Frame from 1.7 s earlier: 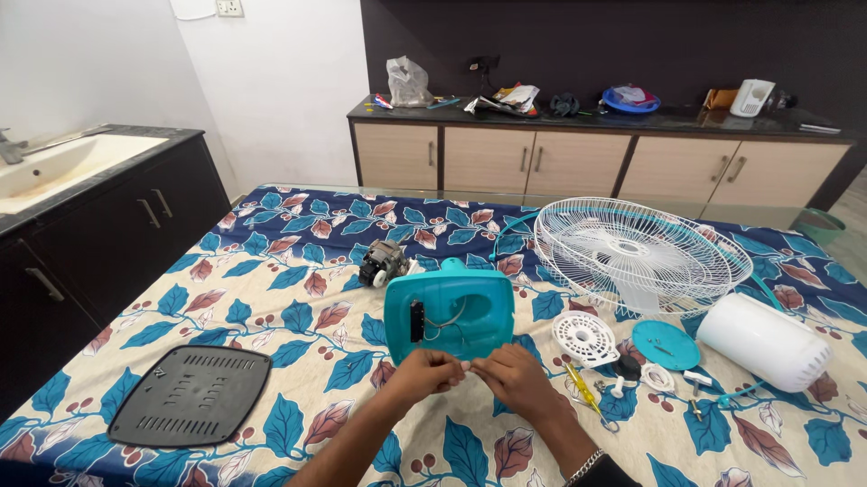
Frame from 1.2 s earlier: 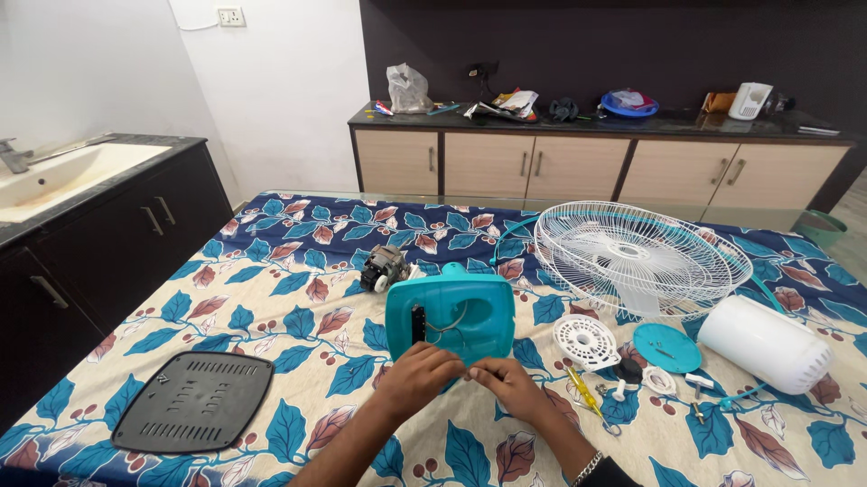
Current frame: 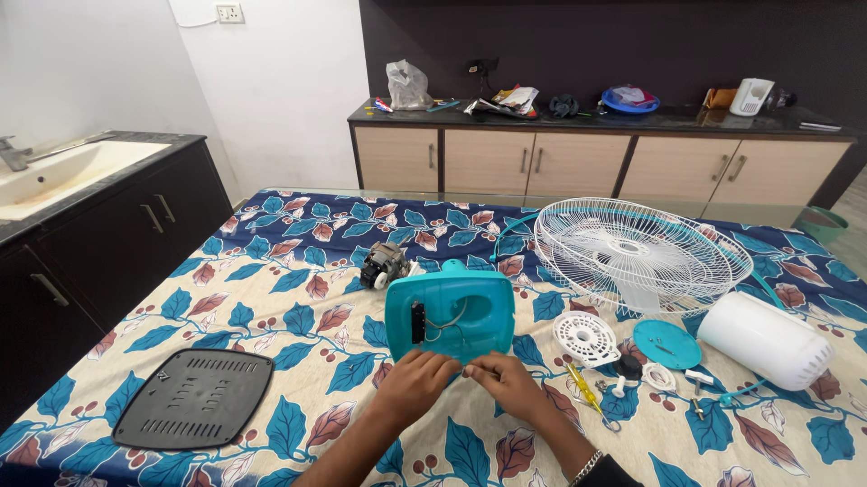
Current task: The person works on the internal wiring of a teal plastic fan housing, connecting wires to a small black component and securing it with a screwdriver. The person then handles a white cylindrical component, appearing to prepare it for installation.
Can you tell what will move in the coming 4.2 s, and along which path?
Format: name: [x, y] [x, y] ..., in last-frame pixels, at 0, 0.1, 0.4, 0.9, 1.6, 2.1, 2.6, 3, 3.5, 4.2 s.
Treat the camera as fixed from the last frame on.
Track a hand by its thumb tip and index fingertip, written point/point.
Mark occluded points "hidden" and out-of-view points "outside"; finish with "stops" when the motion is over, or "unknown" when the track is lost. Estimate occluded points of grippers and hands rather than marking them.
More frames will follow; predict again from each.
thin electrical wires: [463, 364] [463, 362] [459, 363] [459, 366] [462, 364] [463, 365] [465, 365] [464, 366] [465, 366] [464, 345]
left hand: [446, 378]/[454, 368] [448, 375]/[455, 365] [453, 357]/[463, 375] [459, 369]/[463, 386] [446, 355]/[460, 377] [460, 374]/[458, 373] [459, 370]/[453, 351] [451, 345]/[465, 381] [461, 373]/[457, 373] [453, 346]/[456, 320]

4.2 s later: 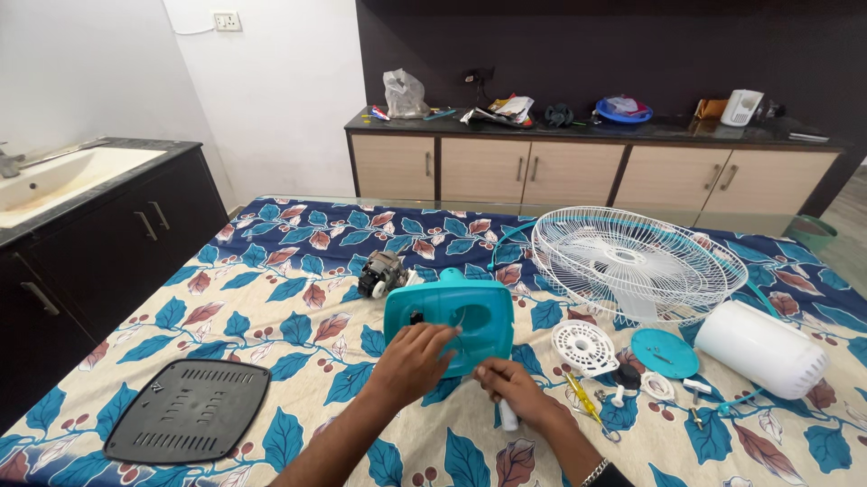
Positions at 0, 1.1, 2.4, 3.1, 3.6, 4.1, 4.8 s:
thin electrical wires: [465, 354] [450, 346] [441, 348] stops
small white cylindrical capacitor: [508, 414] [491, 399] [468, 396] stops
left hand: [454, 355]/[457, 329] [442, 358]/[442, 350] [438, 360]/[435, 345] [444, 364]/[444, 353] [436, 361]/[440, 355] stops
right hand: [482, 371]/[474, 377] [469, 361]/[466, 355] [451, 362]/[448, 351] stops

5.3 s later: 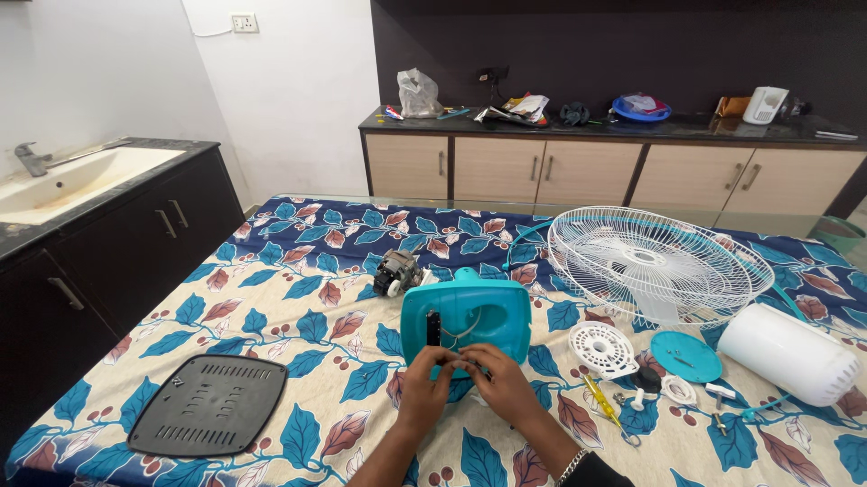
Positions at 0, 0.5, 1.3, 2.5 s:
small white cylindrical capacitor: [481, 395] [495, 399] [498, 398] [496, 391]
left hand: [452, 362]/[453, 357] [445, 355]/[453, 347] [449, 357]/[466, 354] [446, 347]/[454, 336]

